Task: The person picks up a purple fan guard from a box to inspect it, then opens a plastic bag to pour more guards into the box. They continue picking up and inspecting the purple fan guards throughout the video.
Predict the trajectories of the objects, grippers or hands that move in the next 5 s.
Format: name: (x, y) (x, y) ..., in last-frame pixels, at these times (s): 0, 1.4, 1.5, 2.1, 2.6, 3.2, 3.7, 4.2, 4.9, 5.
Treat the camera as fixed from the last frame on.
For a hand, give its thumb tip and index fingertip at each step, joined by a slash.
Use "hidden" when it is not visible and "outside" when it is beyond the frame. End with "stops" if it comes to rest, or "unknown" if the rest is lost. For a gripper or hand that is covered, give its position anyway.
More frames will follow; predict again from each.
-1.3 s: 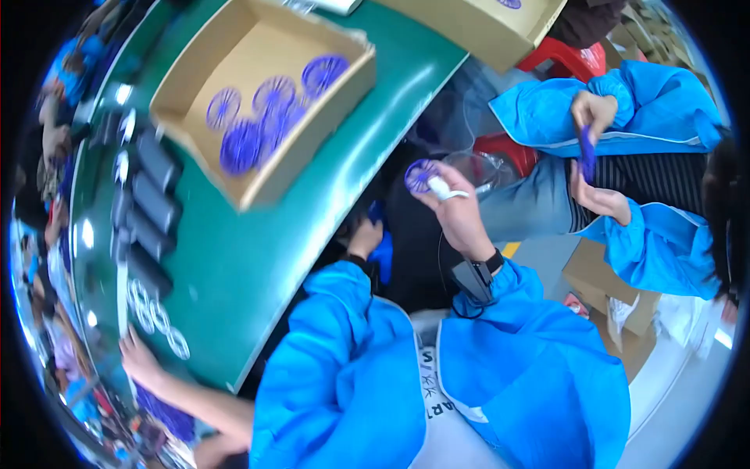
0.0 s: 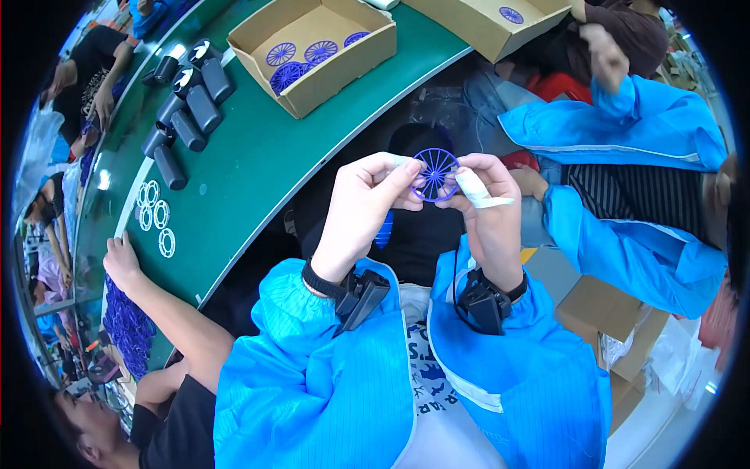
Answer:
purple fan guard: (435, 175) (433, 160) (435, 162) (436, 110) (464, 137) hidden hidden hidden hidden hidden
stack of purple fan guards: (320, 55) (320, 55) (320, 55) (320, 55) (320, 55) (320, 55) (317, 66) (309, 68) (406, 75) (418, 92)
left hand: (411, 161)/(420, 164) (417, 160)/(419, 169) (421, 164)/(422, 171) (272, 9)/(283, 12) (314, 63)/(312, 49) (313, 68)/(307, 48) (317, 69)/(313, 53) (309, 57)/(306, 51) (390, 59)/(425, 68) (404, 79)/(433, 89)
right hand: (460, 173)/(460, 157) (478, 169)/(434, 169) (465, 171)/(434, 171) (439, 126)/(434, 126) (415, 166)/(409, 162) (349, 69)/(339, 48) (344, 78)/(331, 64) (327, 78)/(314, 77) (411, 100)/(442, 52) (419, 113)/(443, 73)

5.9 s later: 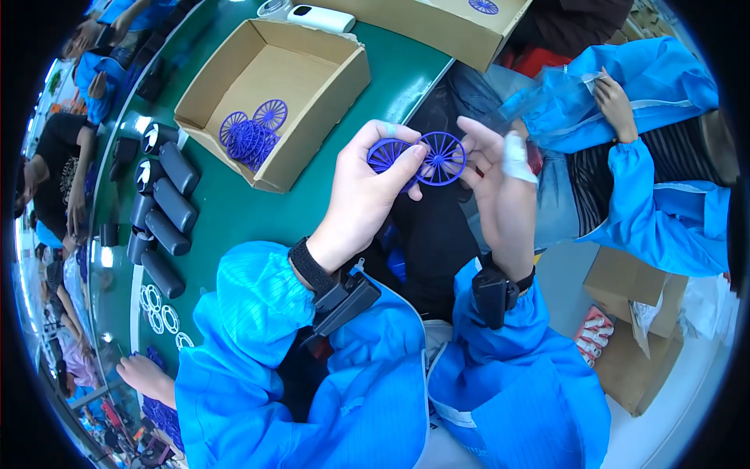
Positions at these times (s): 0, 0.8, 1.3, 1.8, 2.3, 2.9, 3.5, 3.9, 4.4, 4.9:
stack of purple fan guards: (393, 162) (398, 134) (410, 160) (406, 167) (405, 152) (411, 159) (385, 145) (383, 143) (390, 148) (380, 140)
left hand: (422, 150)/(418, 139) (381, 120)/(407, 101) (421, 143)/(437, 127) (426, 156)/(437, 140) (383, 116)/(430, 119) (421, 142)/(436, 132) (415, 141)/(416, 120) (390, 118)/(408, 114) (421, 149)/(426, 131) (365, 117)/(406, 103)
right hand: (480, 146)/(466, 124) (486, 149)/(482, 139) (487, 139)/(454, 134) (456, 151)/(431, 146) (507, 135)/(490, 119) (439, 165)/(445, 145) (455, 161)/(453, 144) (463, 156)/(456, 149) (454, 157)/(447, 147) (492, 148)/(480, 123)

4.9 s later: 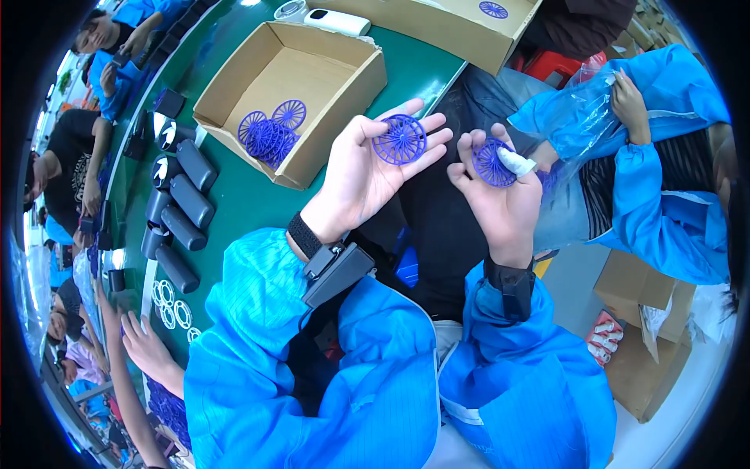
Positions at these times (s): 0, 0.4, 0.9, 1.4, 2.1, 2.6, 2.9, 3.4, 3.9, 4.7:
stack of purple fan guards: (398, 140) (413, 143) (411, 157) (409, 150) (359, 146) (415, 155) (453, 157) (455, 168) (458, 181) outside
left hand: (384, 116)/(423, 105) (408, 126)/(437, 112) (422, 132)/(449, 125) (432, 139)/(446, 129) (385, 112)/(398, 107) (392, 107)/(434, 111) (426, 129)/(440, 124) (429, 152)/(427, 151) (445, 169)/(428, 170) (436, 159)/(433, 170)
right hand: (506, 148)/(495, 125) (477, 151)/(468, 137) (460, 158)/(458, 139) (475, 154)/(476, 137) (454, 148)/(455, 155) (448, 165)/(439, 175) (462, 149)/(453, 150) (500, 138)/(453, 143) (492, 140)/(443, 148) (407, 62)/(385, 59)

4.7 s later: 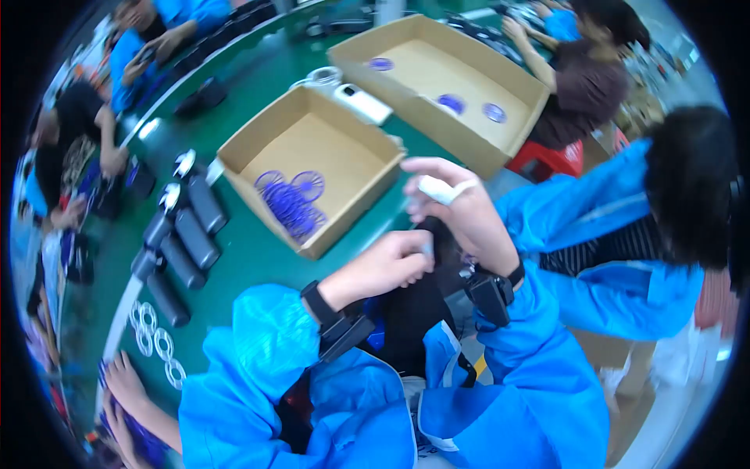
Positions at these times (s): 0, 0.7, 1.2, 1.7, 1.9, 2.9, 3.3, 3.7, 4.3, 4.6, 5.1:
stack of purple fan guards: (293, 209) (292, 205) (295, 216) (308, 168) (424, 232) (433, 263) (424, 256) (426, 258) (438, 255) (437, 264) (422, 260)
purple fan guard: hidden hidden hidden hidden hidden (447, 263) (444, 256) (447, 253) (513, 242) (485, 163) hidden
left hand: (429, 250)/(425, 258) (430, 236)/(429, 254) (414, 222)/(418, 232) (417, 220)/(422, 232) (407, 205)/(424, 214) (436, 250)/(446, 229) (432, 244)/(435, 225) (423, 232)/(435, 221) (425, 231)/(432, 212) (424, 241)/(438, 229) (427, 234)/(441, 229)
right hand: (428, 173)/(409, 161) (322, 218)/(281, 186) (323, 233)/(299, 218) (327, 181)/(317, 165) (416, 214)/(418, 200) (470, 256)/(456, 234) (472, 257)/(459, 233) (462, 256)/(457, 231) (523, 248)/(524, 230) (504, 163)/(504, 145) (450, 255)/(448, 232)

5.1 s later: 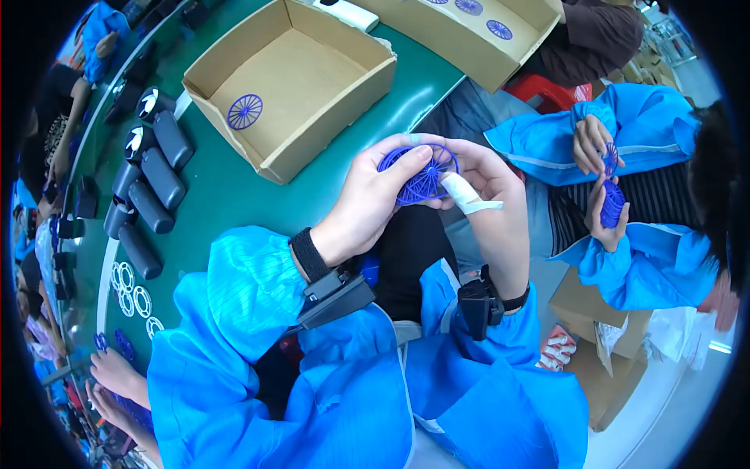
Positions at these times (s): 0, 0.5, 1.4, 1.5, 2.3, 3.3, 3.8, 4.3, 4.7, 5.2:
stack of purple fan guards: (415, 174) (411, 178) (408, 172) (406, 169) (407, 167) (402, 170) (395, 168) (394, 162) (395, 157) (390, 150)
purple fan guard: (431, 171) (460, 169) (443, 158) (446, 159) (472, 71) hidden hidden hidden hidden hidden
purple fan guard: hidden hidden hidden hidden hidden (450, 152) (437, 155) (447, 158) (461, 150) (428, 144)
left hand: (421, 145)/(438, 142) (394, 129)/(438, 133) (399, 131)/(430, 136) (394, 128)/(429, 134) (394, 131)/(425, 128) (407, 134)/(427, 140) (427, 155)/(423, 137) (388, 124)/(411, 124) (392, 138)/(407, 117) (390, 127)/(397, 109)
right hand: (451, 171)/(448, 145) (474, 178)/(474, 150) (457, 168)/(448, 147) (461, 165)/(454, 145) (493, 94)/(487, 71) (459, 164)/(460, 145) (459, 190)/(463, 160) (457, 199)/(450, 158) (469, 190)/(466, 151) (438, 151)/(433, 142)

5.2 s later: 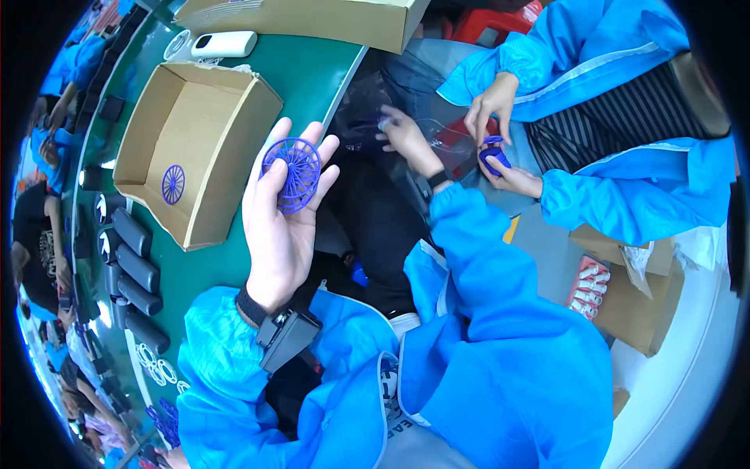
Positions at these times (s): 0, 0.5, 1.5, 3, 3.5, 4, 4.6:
stack of purple fan guards: (291, 175) (325, 200) (322, 199) (311, 181) (304, 204) (296, 190) (327, 189)
purple fan guard: hidden (333, 185) (370, 170) (362, 152) (322, 132) (390, 133) hidden
left hand: (273, 156)/(289, 124) (320, 167)/(349, 165) (339, 174)/(355, 183) (289, 166)/(320, 125) (300, 180)/(323, 158) (279, 167)/(306, 144) (307, 161)/(334, 134)
right hand: (385, 128)/(379, 120) (363, 172)/(351, 150) (398, 170)/(397, 135) (448, 105)/(372, 126) (425, 52)/(335, 98) (407, 113)/(393, 124) (358, 179)/(345, 156)

